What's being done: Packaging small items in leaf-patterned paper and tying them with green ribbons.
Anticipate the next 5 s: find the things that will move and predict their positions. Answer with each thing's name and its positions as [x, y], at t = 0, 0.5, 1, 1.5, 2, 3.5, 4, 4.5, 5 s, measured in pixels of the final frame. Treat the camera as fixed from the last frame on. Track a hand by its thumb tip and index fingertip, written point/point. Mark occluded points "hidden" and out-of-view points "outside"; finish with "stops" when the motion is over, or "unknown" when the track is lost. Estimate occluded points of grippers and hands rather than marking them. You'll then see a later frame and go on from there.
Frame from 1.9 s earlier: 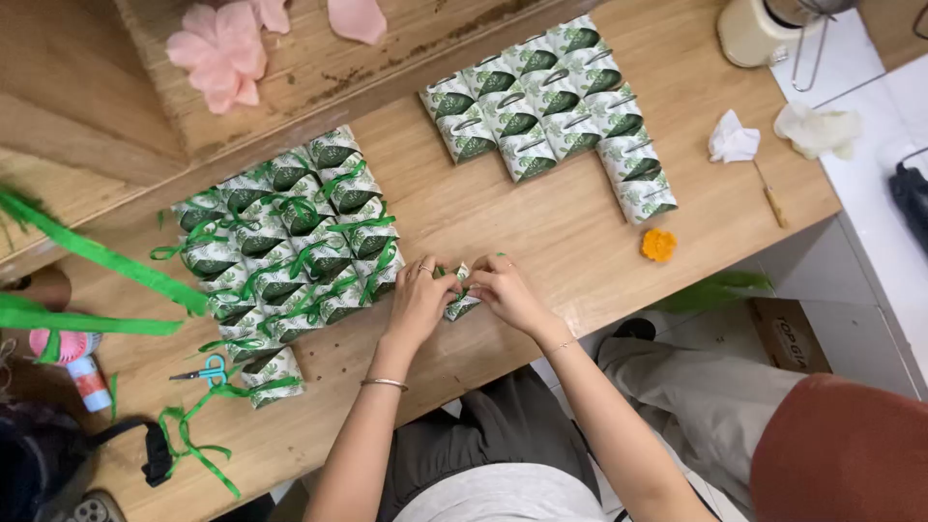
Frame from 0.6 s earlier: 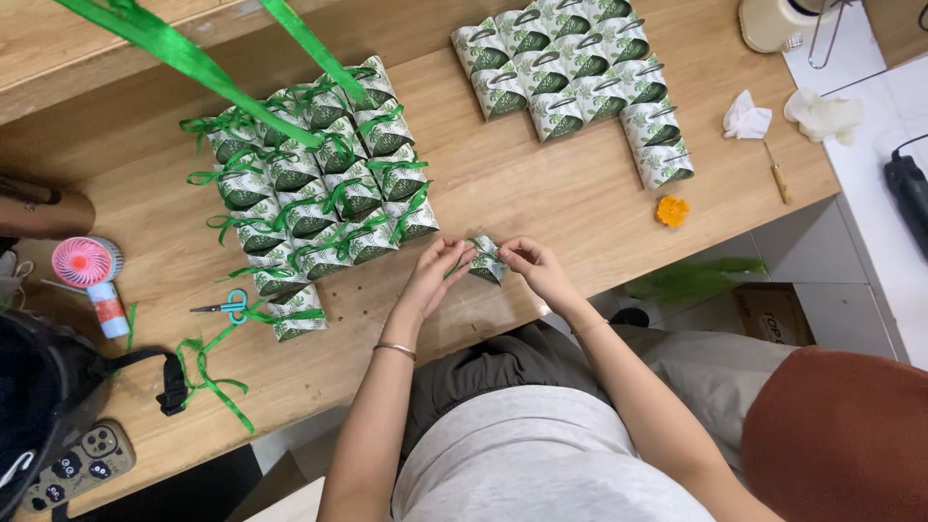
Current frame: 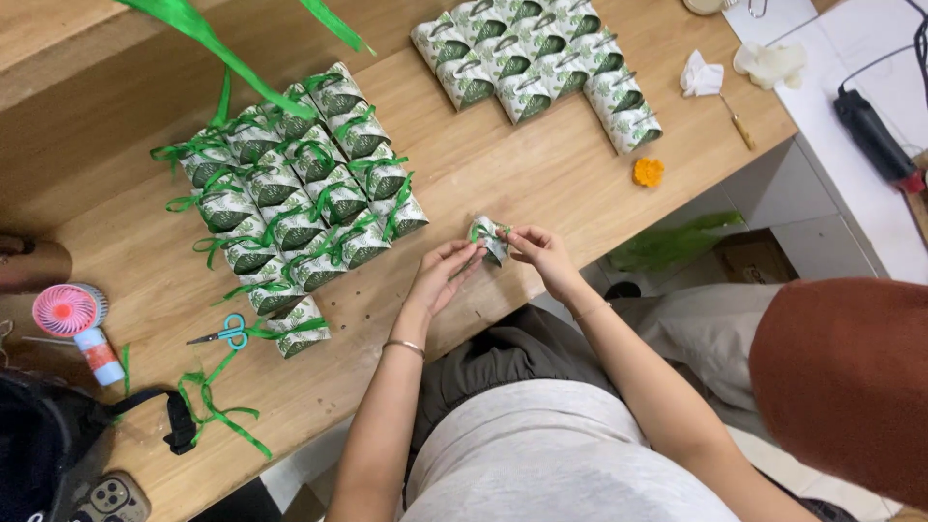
leaf-patterned paper box: [489, 239] [484, 237] [499, 239] [517, 234] [524, 234] [526, 235] [527, 230] [522, 228] [520, 227]
green ribbon: [486, 236] [469, 223] [495, 232] [520, 233] [514, 223] [525, 238] [527, 227] [524, 236] [518, 235]
left hand: [467, 248]/[474, 244] [457, 221]/[448, 223] [486, 243]/[492, 221] [500, 249]/[492, 257] [510, 228]/[512, 222] [517, 232]/[512, 234] [523, 229]/[517, 231] [513, 232]/[509, 240] [507, 240]/[506, 246]
right hand: [514, 231]/[506, 232] [508, 234]/[503, 234] [516, 232]/[511, 236] [544, 213]/[540, 222] [527, 212]/[519, 216] [535, 230]/[530, 216] [537, 229]/[535, 220] [540, 233]/[535, 234] [540, 216]/[543, 213]

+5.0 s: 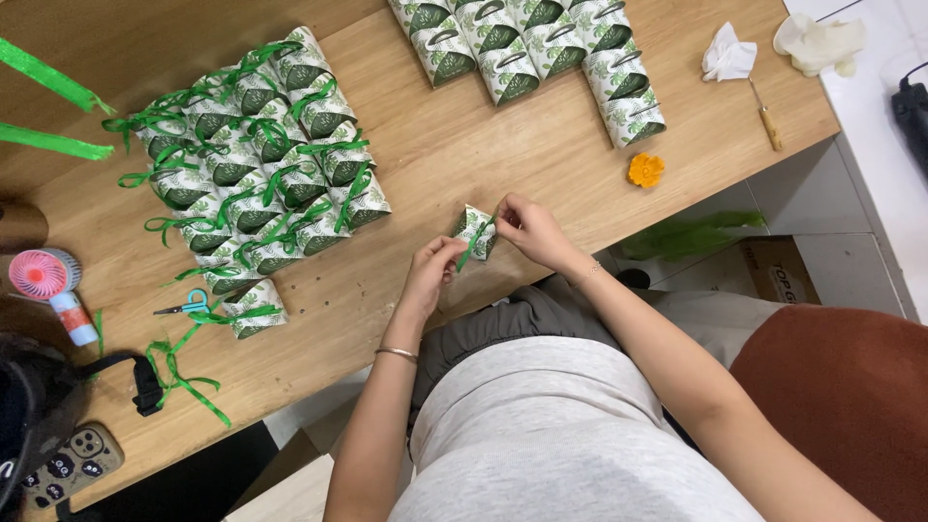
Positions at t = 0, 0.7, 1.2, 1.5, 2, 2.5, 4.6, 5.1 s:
leaf-patterned paper box: [476, 232] [479, 233] [500, 227] [491, 251] [367, 284] [338, 299] [288, 264] [288, 264]
green ribbon: [473, 241] [482, 234] [503, 220] [493, 253] [366, 282] [334, 304] [281, 269] [281, 269]
green ribbon: hidden hidden hidden hidden hidden hidden [631, 195] [682, 223]
left hand: [461, 245]/[460, 250] [467, 261]/[468, 264] [506, 248]/[480, 225] [474, 271]/[461, 259] [342, 316]/[330, 308] [276, 325]/[225, 288] unknown
right hand: [497, 223]/[501, 220] [494, 210]/[500, 200] [540, 227]/[538, 220] [533, 265]/[530, 260] [492, 303]/[487, 295] [444, 327]/[439, 320] [652, 236]/[651, 226] [709, 249]/[699, 239]

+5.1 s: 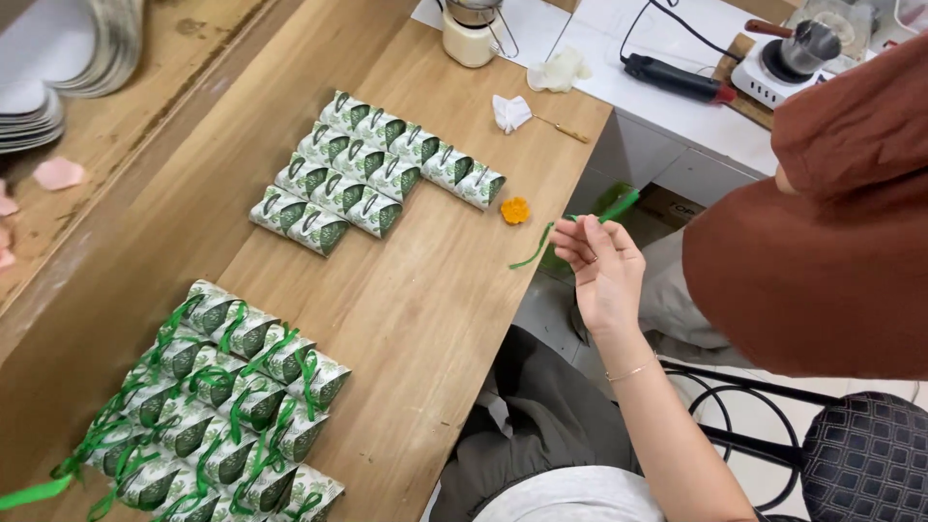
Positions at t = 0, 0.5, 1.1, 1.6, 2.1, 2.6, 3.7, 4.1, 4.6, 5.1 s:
leaf-patterned paper box: [481, 187] [481, 187] [490, 159] [449, 230] [434, 279] [428, 286] [439, 287] [453, 278] [475, 269] [461, 268]
green ribbon: [568, 222] [593, 172] [594, 145] [533, 159] [506, 213] [494, 226] [485, 226] [459, 281] [450, 286] [459, 262]
right hand: [596, 225]/[586, 223] [613, 139]/[604, 147] [584, 100]/[580, 102] [473, 202]/[471, 205] [453, 269]/[444, 275] [439, 293]/[436, 290] [451, 298]/[445, 292] [468, 289]/[457, 282] [491, 263]/[493, 257] [509, 235]/[498, 236]

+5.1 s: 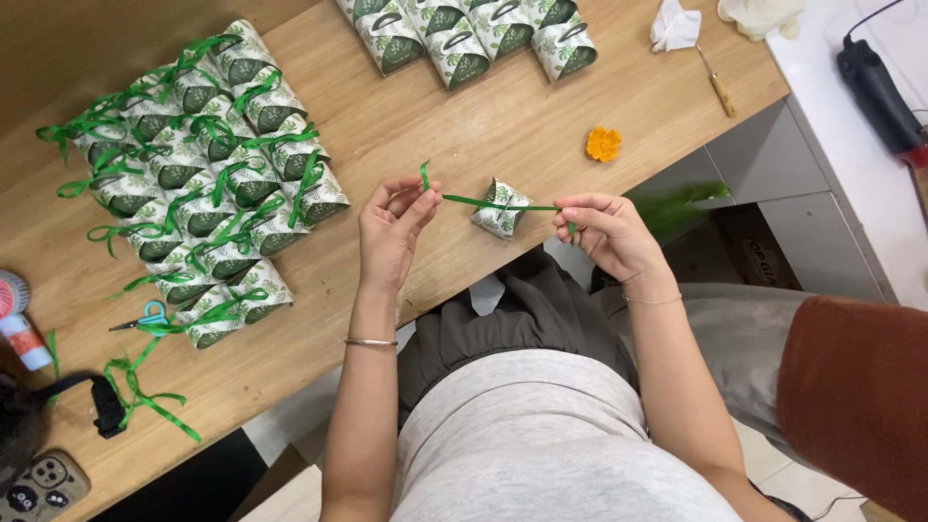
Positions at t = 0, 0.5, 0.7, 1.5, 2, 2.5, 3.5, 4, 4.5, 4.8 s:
leaf-patterned paper box: [500, 209] [494, 206] [507, 210] [542, 189] [533, 180] [511, 184] [512, 178] [524, 172] stops
green ribbon: [500, 206] [499, 202] [518, 176] [544, 181] [531, 170] [525, 188] [513, 176] [522, 178] stops
left hand: [429, 198]/[420, 181] [464, 190]/[467, 183] [500, 185]/[504, 175] [543, 161]/[543, 158] [532, 167]/[526, 171] [484, 179]/[481, 176] [400, 190]/[387, 195] [519, 189]/[513, 167] [519, 175]/[519, 168] [514, 174]/[509, 172]
right hand: [570, 211]/[558, 203] [554, 188]/[540, 191] [546, 179]/[536, 184] [557, 162]/[558, 143] [562, 158]/[557, 152] [580, 205]/[574, 214] [637, 174]/[646, 180] [533, 190]/[535, 167] [543, 174]/[550, 170] [545, 168]/[551, 166]

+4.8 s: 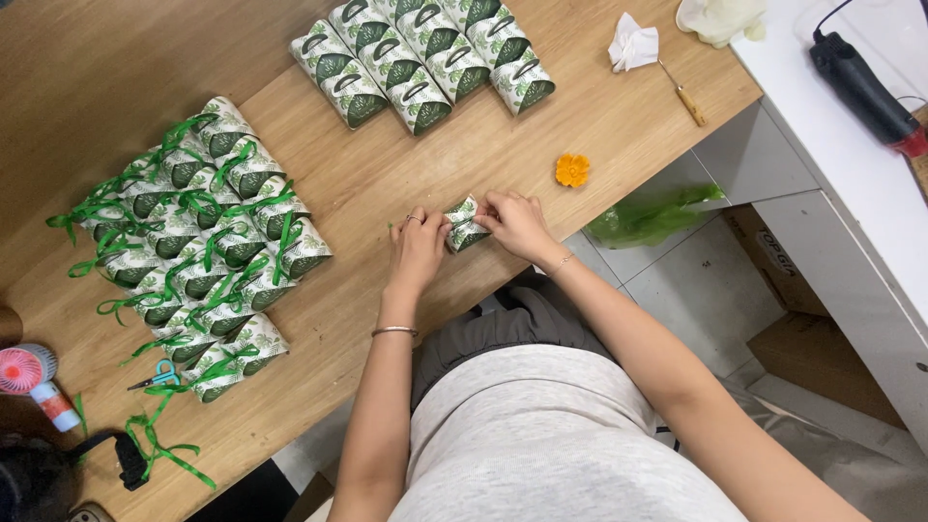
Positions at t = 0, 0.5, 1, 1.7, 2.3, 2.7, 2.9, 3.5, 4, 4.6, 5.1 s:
leaf-patterned paper box: [464, 225] [448, 231] [446, 234] [449, 235] [447, 240] [448, 242] [453, 245] [462, 249] [463, 241] [465, 246] [439, 256]
green ribbon: [463, 223] [444, 226] [444, 214] [454, 229] [443, 225] [446, 236] [446, 237] [464, 255] [466, 244] [464, 250] [432, 264]
left hand: [447, 226]/[444, 223] [424, 231]/[437, 232] [448, 221]/[452, 213] [463, 238]/[452, 205] [457, 233]/[450, 230] [450, 226]/[446, 219] [448, 224]/[445, 222] [456, 238]/[464, 247] [435, 251]/[437, 253] [435, 261]/[435, 265] [471, 346]/[468, 344]
right hand: [479, 217]/[486, 214] [479, 225]/[478, 232] [466, 212]/[461, 213] [467, 229]/[463, 225] [461, 239]/[449, 222] [460, 226]/[459, 221] [460, 228]/[459, 225] [468, 246]/[472, 245] [498, 241]/[499, 244] [507, 246]/[509, 249] [462, 265]/[457, 247]

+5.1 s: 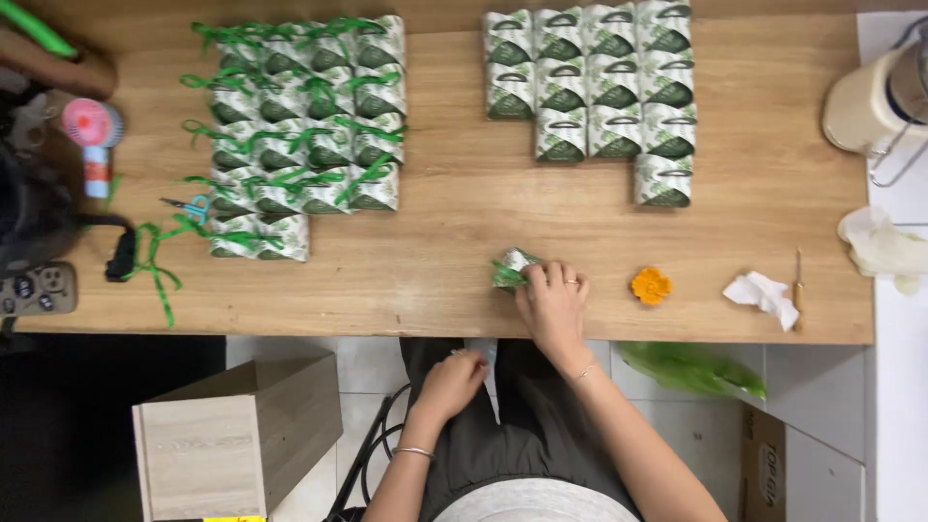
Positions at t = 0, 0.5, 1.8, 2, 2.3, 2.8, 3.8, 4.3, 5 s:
leaf-patterned paper box: [516, 270] [357, 296] hidden hidden hidden hidden [312, 295] [312, 295] hidden
green ribbon: [506, 273] [348, 287] hidden hidden hidden hidden [313, 290] [313, 290] hidden
green ribbon: hidden hidden hidden hidden outside hidden [456, 333] [511, 366] [600, 307]
left hand: [480, 361]/[477, 356] [354, 363]/[344, 346] outside outside outside outside unknown
right hand: [520, 287]/[527, 269] [384, 288]/[376, 278] outside outside outside unknown

